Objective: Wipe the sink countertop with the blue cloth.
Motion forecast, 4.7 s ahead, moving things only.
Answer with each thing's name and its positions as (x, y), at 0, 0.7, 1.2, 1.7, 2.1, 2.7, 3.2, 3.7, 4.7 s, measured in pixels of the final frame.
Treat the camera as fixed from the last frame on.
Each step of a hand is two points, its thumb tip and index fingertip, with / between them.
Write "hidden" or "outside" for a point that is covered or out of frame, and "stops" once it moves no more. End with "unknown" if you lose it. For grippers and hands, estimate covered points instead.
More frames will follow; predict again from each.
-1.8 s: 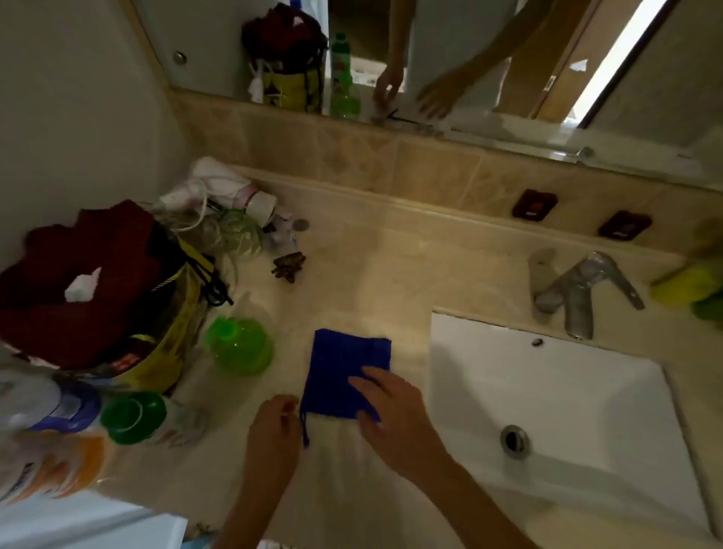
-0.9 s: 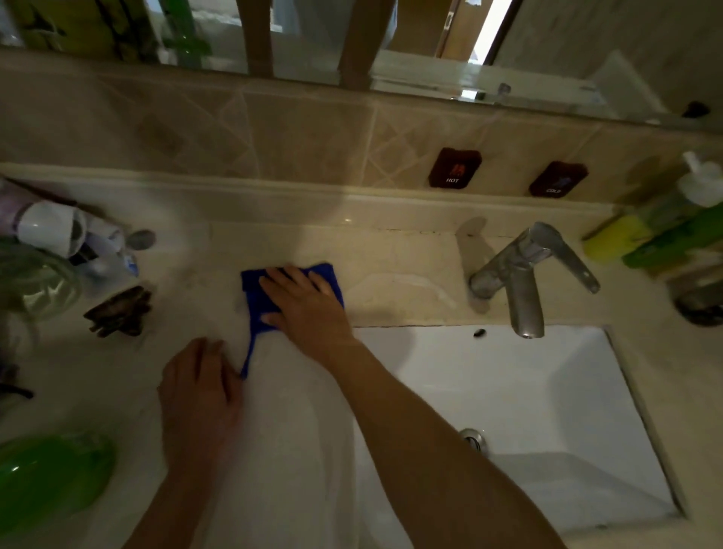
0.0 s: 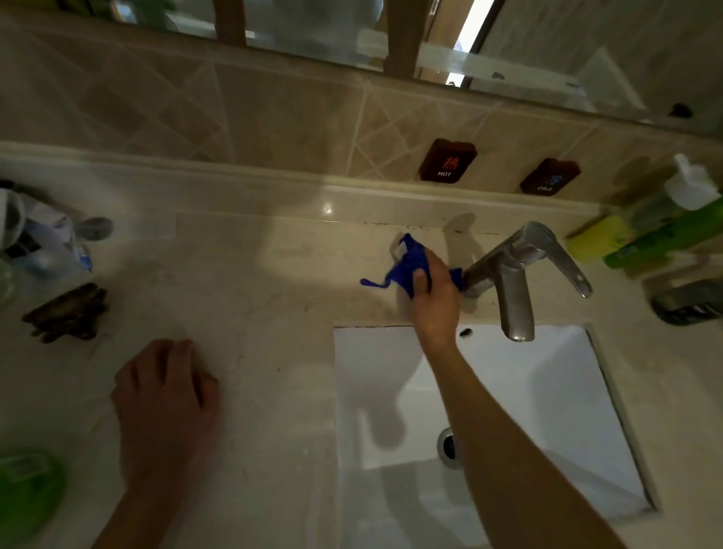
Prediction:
blue cloth: (413, 267) (395, 253) (300, 305) (275, 395) (303, 481) (273, 494) (346, 536) (453, 544) (595, 527)
left hand: (201, 376)/(182, 351) (198, 374)/(181, 351) (197, 374)/(182, 351) (190, 376)/(186, 353) (174, 530)/(177, 485) (167, 533)/(176, 491) outside/(177, 496) outside/(208, 515) outside/(417, 547)
right hand: (421, 269)/(425, 251) (388, 270)/(396, 249) (313, 311)/(295, 283) (291, 408)/(270, 378) (337, 479)/(292, 468) (265, 524)/(273, 467) outside/(356, 514) outside/(462, 520) (594, 547)/(588, 509)

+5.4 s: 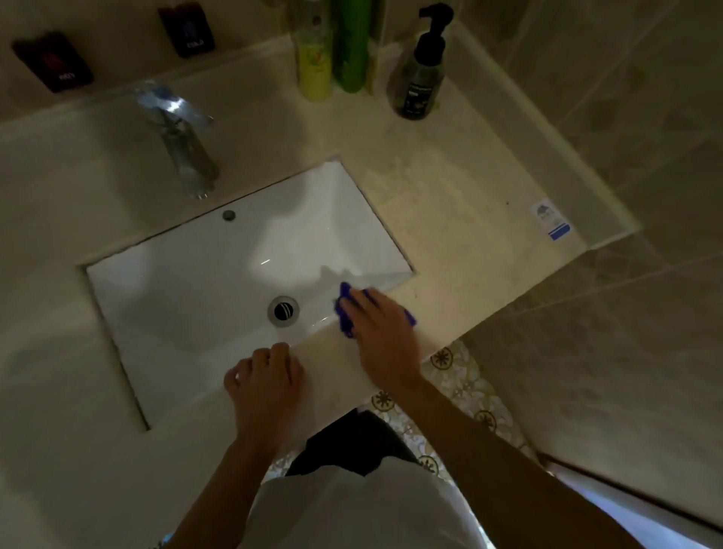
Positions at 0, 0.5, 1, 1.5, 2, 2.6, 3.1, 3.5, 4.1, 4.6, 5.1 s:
blue cloth: (354, 310) (404, 259) (429, 202) (432, 176) (418, 164) (357, 131) (280, 126) (221, 154) (238, 172) (234, 134) (237, 124)
left hand: (288, 362)/(283, 364) (328, 326)/(324, 330) (380, 286)/(368, 299) (372, 288)/(365, 311) (371, 279)/(361, 299) (273, 208)/(244, 176) (270, 211)/(243, 172) (244, 223)/(236, 192) (228, 229)/(228, 189) (236, 222)/(230, 197) (251, 215)/(228, 194)
right hand: (356, 329)/(343, 297) (409, 275)/(399, 252) (437, 222)/(427, 195) (435, 197)/(433, 170) (426, 189)/(422, 159) (352, 156)/(360, 122) (287, 148)/(280, 110) (234, 160)/(200, 147) (252, 178)/(221, 162) (246, 144)/(226, 121) (250, 136)/(232, 118)

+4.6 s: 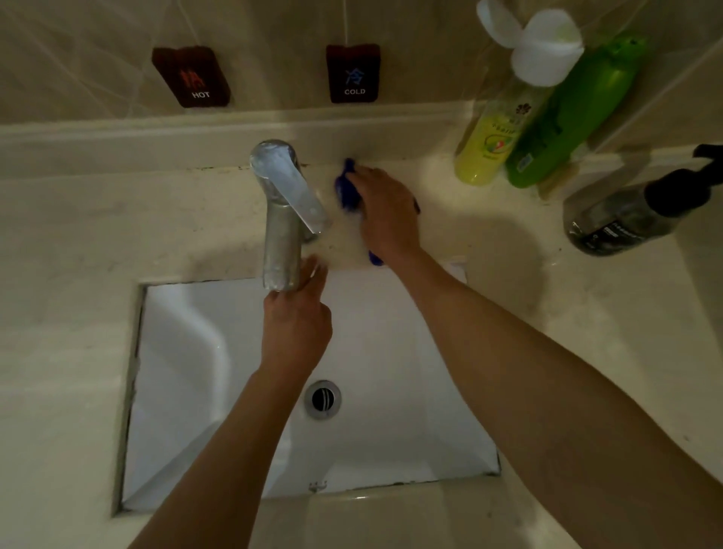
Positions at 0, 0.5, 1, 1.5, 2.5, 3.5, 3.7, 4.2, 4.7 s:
blue cloth: (356, 194) (364, 183) (387, 179) (472, 251) (536, 308) (520, 425) (643, 362) (586, 437) (494, 493)
left hand: (312, 305)/(319, 268) (331, 300)/(319, 264) (331, 299)/(319, 265) (332, 298)/(322, 267) (333, 301)/(322, 268) (454, 501)/(435, 462) (460, 508)/(437, 463) (449, 503)/(433, 470) (341, 496)/(342, 483)
right hand: (363, 209)/(353, 176) (372, 201)/(362, 173) (398, 201)/(388, 173) (486, 261)/(474, 232) (547, 329)/(540, 294) (528, 446)/(510, 411) (645, 379)/(644, 347) (602, 453)/(585, 413) (509, 510)/(494, 468)

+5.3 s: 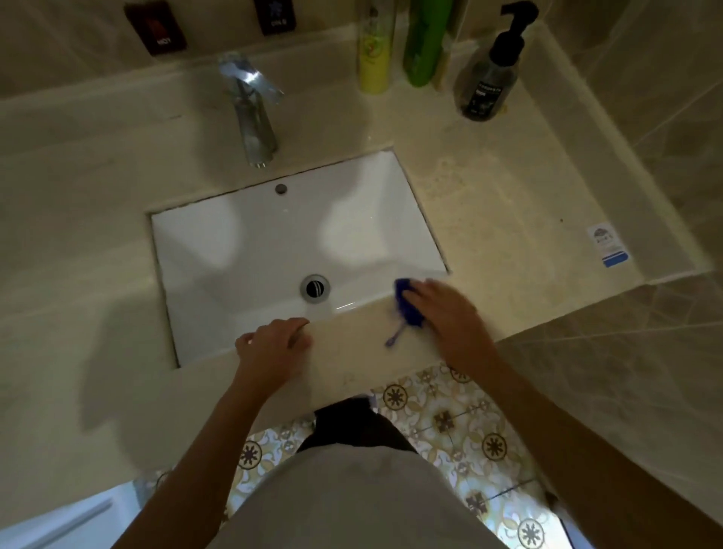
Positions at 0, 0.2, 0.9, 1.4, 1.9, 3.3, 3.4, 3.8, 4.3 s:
blue cloth: (410, 303) (433, 291) (311, 332) (296, 343) (203, 402) (82, 247) (97, 236) (96, 185) (158, 150)
left hand: (304, 333)/(306, 324) (286, 339)/(287, 329) (210, 372)/(219, 357) (167, 397)/(173, 370) (103, 404)/(97, 370) (29, 364)/(17, 344) (47, 345)/(25, 329) (111, 335)/(29, 306) (117, 343)/(41, 309)
right hand: (426, 314)/(414, 289) (437, 319)/(438, 281) (319, 354)/(318, 321) (295, 369)/(306, 336) (231, 425)/(190, 396) (93, 268)/(81, 242) (105, 257)/(102, 228) (99, 204)/(100, 182) (167, 166)/(164, 134)

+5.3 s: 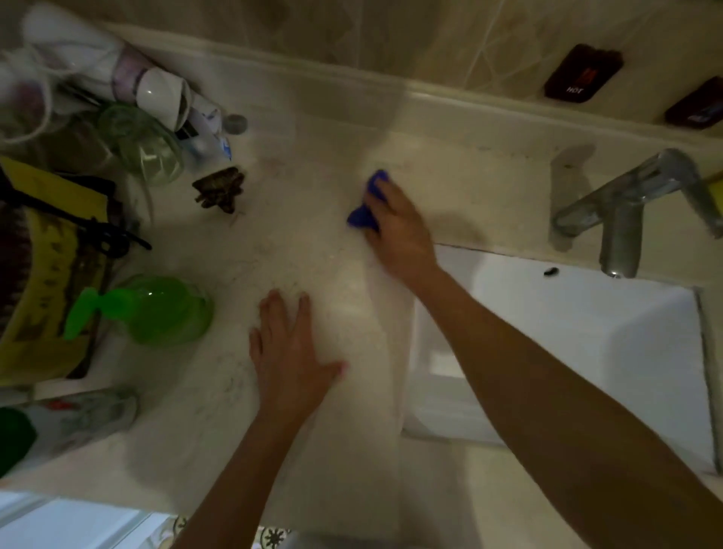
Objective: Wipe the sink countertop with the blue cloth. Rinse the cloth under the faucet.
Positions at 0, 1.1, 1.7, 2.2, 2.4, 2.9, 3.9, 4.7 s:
blue cloth: (371, 204) (367, 466) (564, 481) (694, 501) outside outside (581, 349) (551, 330)
chrome faucet lever: (692, 189) (692, 189) (692, 189) (692, 189) (692, 189) (692, 189) (668, 185) (663, 172)
left hand: (342, 355)/(297, 291) (361, 401)/(367, 376) (479, 452)/(473, 442) (608, 462)/(581, 448) (610, 460)/(580, 450) (613, 460)/(585, 450) outside/(700, 225) (555, 310)/(544, 314)
right hand: (368, 225)/(372, 196) (367, 487)/(365, 464) (556, 509)/(561, 475) (696, 522)/(689, 489) outside outside (590, 335)/(567, 325) (570, 294)/(529, 304)

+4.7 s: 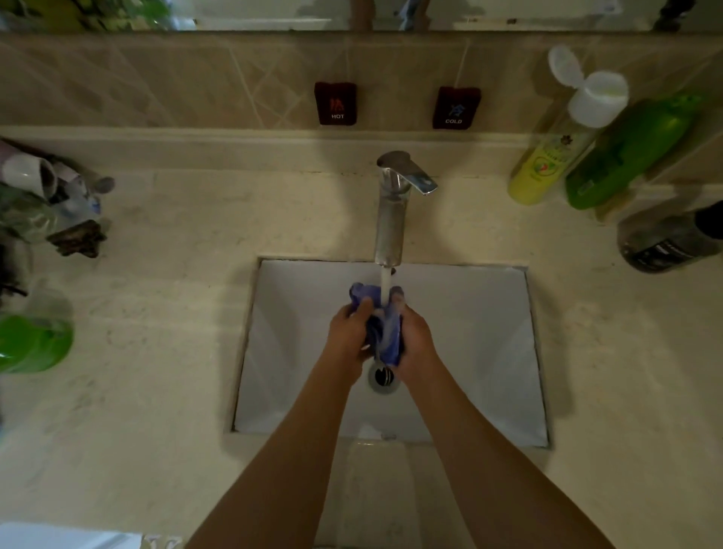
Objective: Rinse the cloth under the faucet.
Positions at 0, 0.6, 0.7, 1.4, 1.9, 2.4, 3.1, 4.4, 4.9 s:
blue cloth: (380, 324) (375, 315) (386, 319) (383, 319) (387, 314) (396, 324) (385, 320) (394, 306) (382, 326)
left hand: (372, 304)/(375, 309) (342, 308)/(342, 301) (364, 299)/(373, 302) (365, 295)/(380, 296) (370, 315)/(376, 292) (367, 310)/(365, 302) (369, 310)/(359, 285) (379, 285)/(398, 284) (388, 282)/(394, 293)
right hand: (389, 288)/(367, 303) (382, 307)/(378, 296) (379, 310)/(379, 302) (405, 322)/(393, 317) (409, 295)/(409, 309) (397, 302)/(386, 303) (393, 290)/(389, 296) (412, 290)/(394, 299) (382, 297)/(372, 292)

